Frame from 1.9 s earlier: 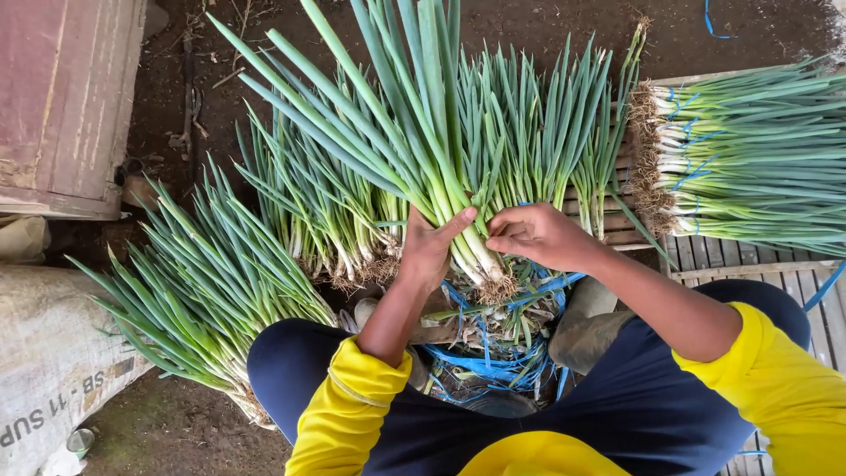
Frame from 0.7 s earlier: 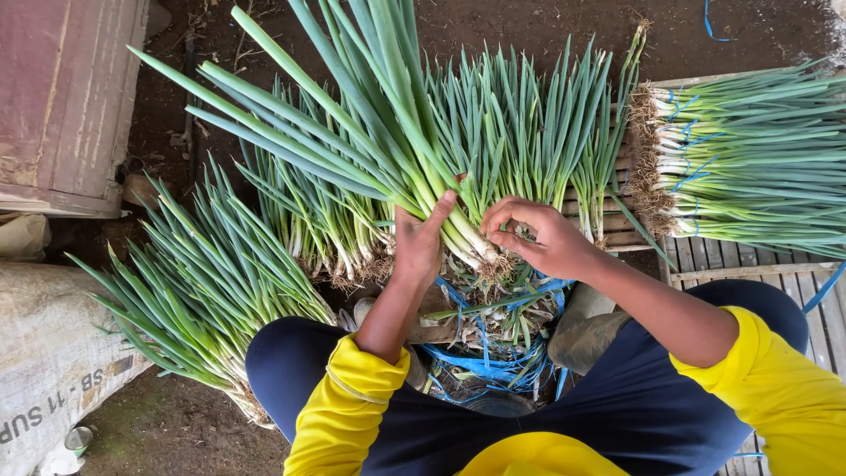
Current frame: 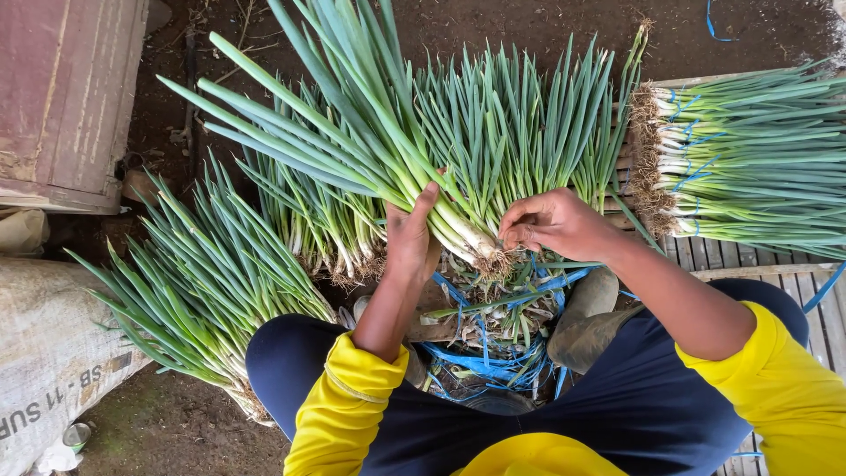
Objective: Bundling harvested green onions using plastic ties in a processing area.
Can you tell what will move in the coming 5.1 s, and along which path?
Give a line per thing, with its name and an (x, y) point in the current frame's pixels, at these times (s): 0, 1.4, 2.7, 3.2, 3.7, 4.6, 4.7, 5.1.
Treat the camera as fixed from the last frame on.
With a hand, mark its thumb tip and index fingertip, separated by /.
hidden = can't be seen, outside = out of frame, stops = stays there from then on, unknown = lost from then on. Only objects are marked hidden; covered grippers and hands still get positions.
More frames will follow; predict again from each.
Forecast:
bunch of long green onions: (386, 149) (386, 162) (418, 152) (377, 143) (406, 149) (380, 140) (383, 142) (393, 149)
left hand: (440, 190)/(412, 181) (446, 212)/(418, 195) (452, 201)/(413, 186) (429, 176)/(384, 191) (448, 188)/(395, 193) (412, 177)/(392, 183) (413, 182)/(397, 182) (429, 192)/(416, 178)
right hand: (511, 240)/(504, 242) (481, 238)/(482, 232) (482, 268)/(486, 263) (476, 292)/(497, 293) (476, 281)/(471, 275) (503, 238)/(526, 253) (506, 232)/(525, 245) (497, 219)/(495, 213)

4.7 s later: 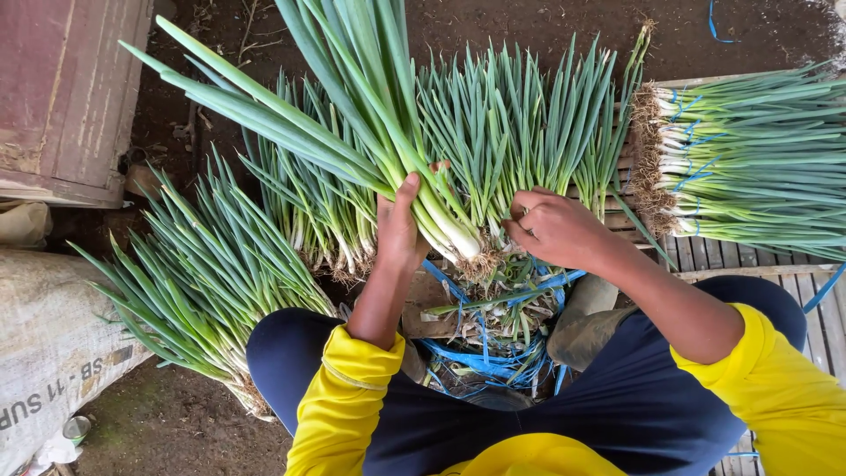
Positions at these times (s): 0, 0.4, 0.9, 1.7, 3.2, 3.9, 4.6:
bunch of long green onions: (386, 138) (396, 144) (411, 155) (411, 155) (365, 141) (395, 146) (422, 144)
left hand: (416, 178)/(400, 178) (431, 188)/(419, 174) (438, 210)/(416, 190) (448, 202)/(423, 182) (415, 167)/(369, 189) (443, 187)/(413, 186) (409, 186)/(409, 168)
right hand: (507, 229)/(526, 242) (498, 215)/(496, 209) (485, 226)/(488, 221) (488, 219)/(492, 219) (511, 284)/(509, 285) (458, 277)/(476, 212) (508, 219)/(493, 214)

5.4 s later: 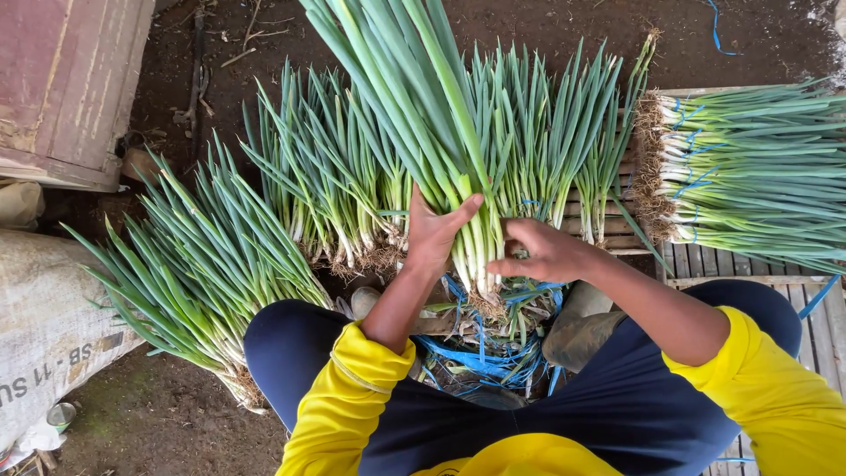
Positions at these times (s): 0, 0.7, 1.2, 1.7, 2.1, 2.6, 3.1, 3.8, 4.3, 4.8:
bunch of long green onions: (436, 145) (427, 145) (399, 143) (402, 143) (396, 138) (371, 134) (382, 136) (387, 139) (386, 139) (394, 144)
left hand: (481, 201)/(414, 185) (481, 201)/(416, 180) (456, 183)/(385, 181) (463, 188)/(383, 175) (458, 180)/(381, 175) (437, 169)/(356, 175) (444, 182)/(366, 175) stops
right hand: (480, 272)/(504, 262) (498, 212)/(500, 211) (499, 236)/(500, 239) (490, 255)/(500, 263) (489, 274)/(493, 285) (497, 263)/(525, 274) (503, 230)/(533, 261) (484, 262)/(490, 266) (482, 277)/(487, 281) (482, 270)/(493, 260)

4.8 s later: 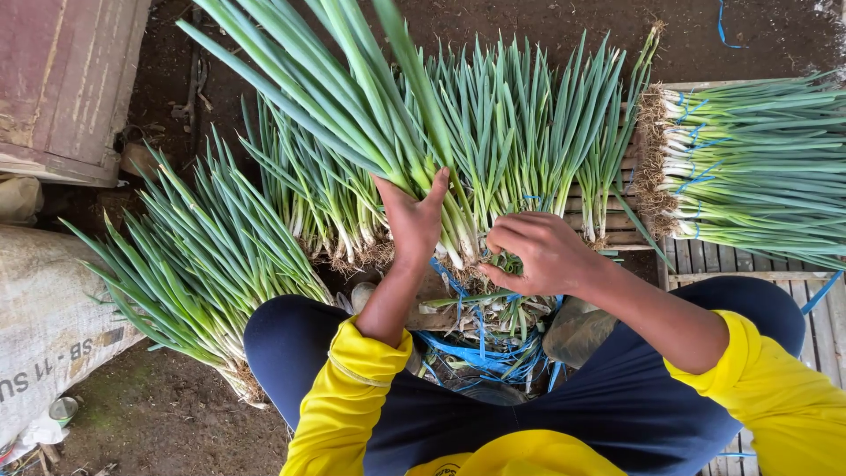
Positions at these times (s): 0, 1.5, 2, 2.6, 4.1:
bunch of long green onions: (394, 139) (433, 137) (436, 141) (445, 148) (457, 153)
left hand: (447, 177)/(370, 169) (473, 184)/(433, 158) (467, 199)/(435, 177) (474, 196)/(441, 150) (481, 193)/(459, 161)
right hand: (483, 267)/(494, 256) (484, 231)/(490, 197) (506, 201)/(514, 195) (510, 199)/(504, 191) (492, 234)/(488, 221)

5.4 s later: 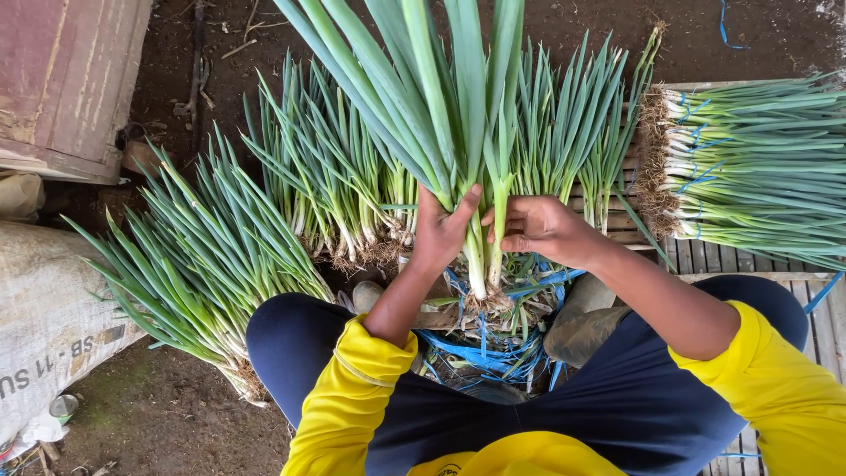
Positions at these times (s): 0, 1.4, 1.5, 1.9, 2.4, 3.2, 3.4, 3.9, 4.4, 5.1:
bunch of long green onions: (463, 148) (402, 133) (399, 133) (405, 129) (402, 126) (452, 134) (454, 145) (477, 152) (460, 152) (456, 162)
left hand: (465, 202)/(438, 162) (408, 175)/(402, 165) (415, 163)/(405, 164) (427, 174)/(399, 159) (428, 167)/(403, 155) (467, 189)/(439, 158) (463, 192)/(440, 168) (434, 177)/(443, 186) (453, 176)/(417, 181) (493, 198)/(491, 198)
right hand: (500, 248)/(486, 233) (501, 254)/(501, 253) (505, 255)/(510, 258) (499, 253)/(495, 250) (496, 323)/(505, 326) (475, 250)/(508, 195) (485, 247)/(513, 206) (501, 231)/(498, 200) (459, 278)/(499, 216) (483, 284)/(468, 241)

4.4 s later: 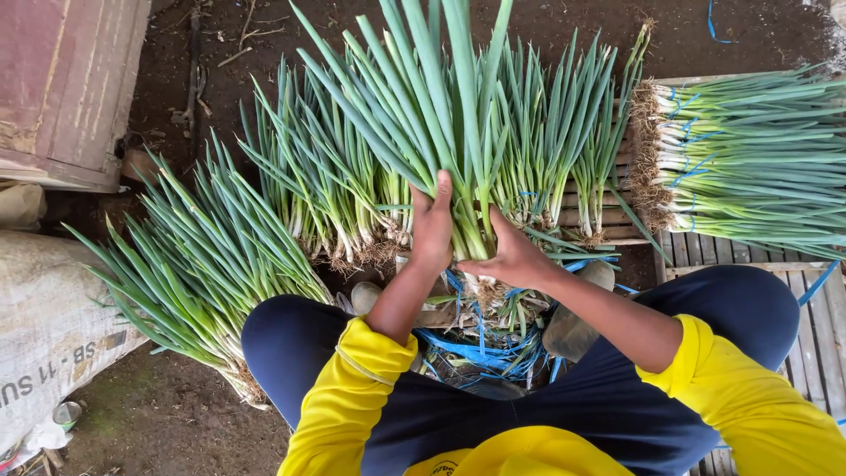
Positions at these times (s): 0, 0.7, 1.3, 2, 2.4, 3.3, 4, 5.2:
bunch of long green onions: (452, 148) (448, 158) (426, 141) (431, 142) (411, 146) (428, 146) (446, 149) (553, 147)
left hand: (445, 171)/(410, 179) (485, 190)/(484, 192) (482, 193)/(402, 182) (441, 169)/(401, 176) (438, 183)/(453, 170) (444, 211)/(439, 197) (488, 199)/(471, 186) (526, 258)/(501, 232)
right hand: (453, 271)/(492, 210) (478, 276)/(462, 235) (469, 247)/(475, 227) (489, 214)/(474, 207) (534, 184)/(520, 164) (469, 239)/(481, 218) (481, 220)/(493, 182) (514, 181)/(532, 171)

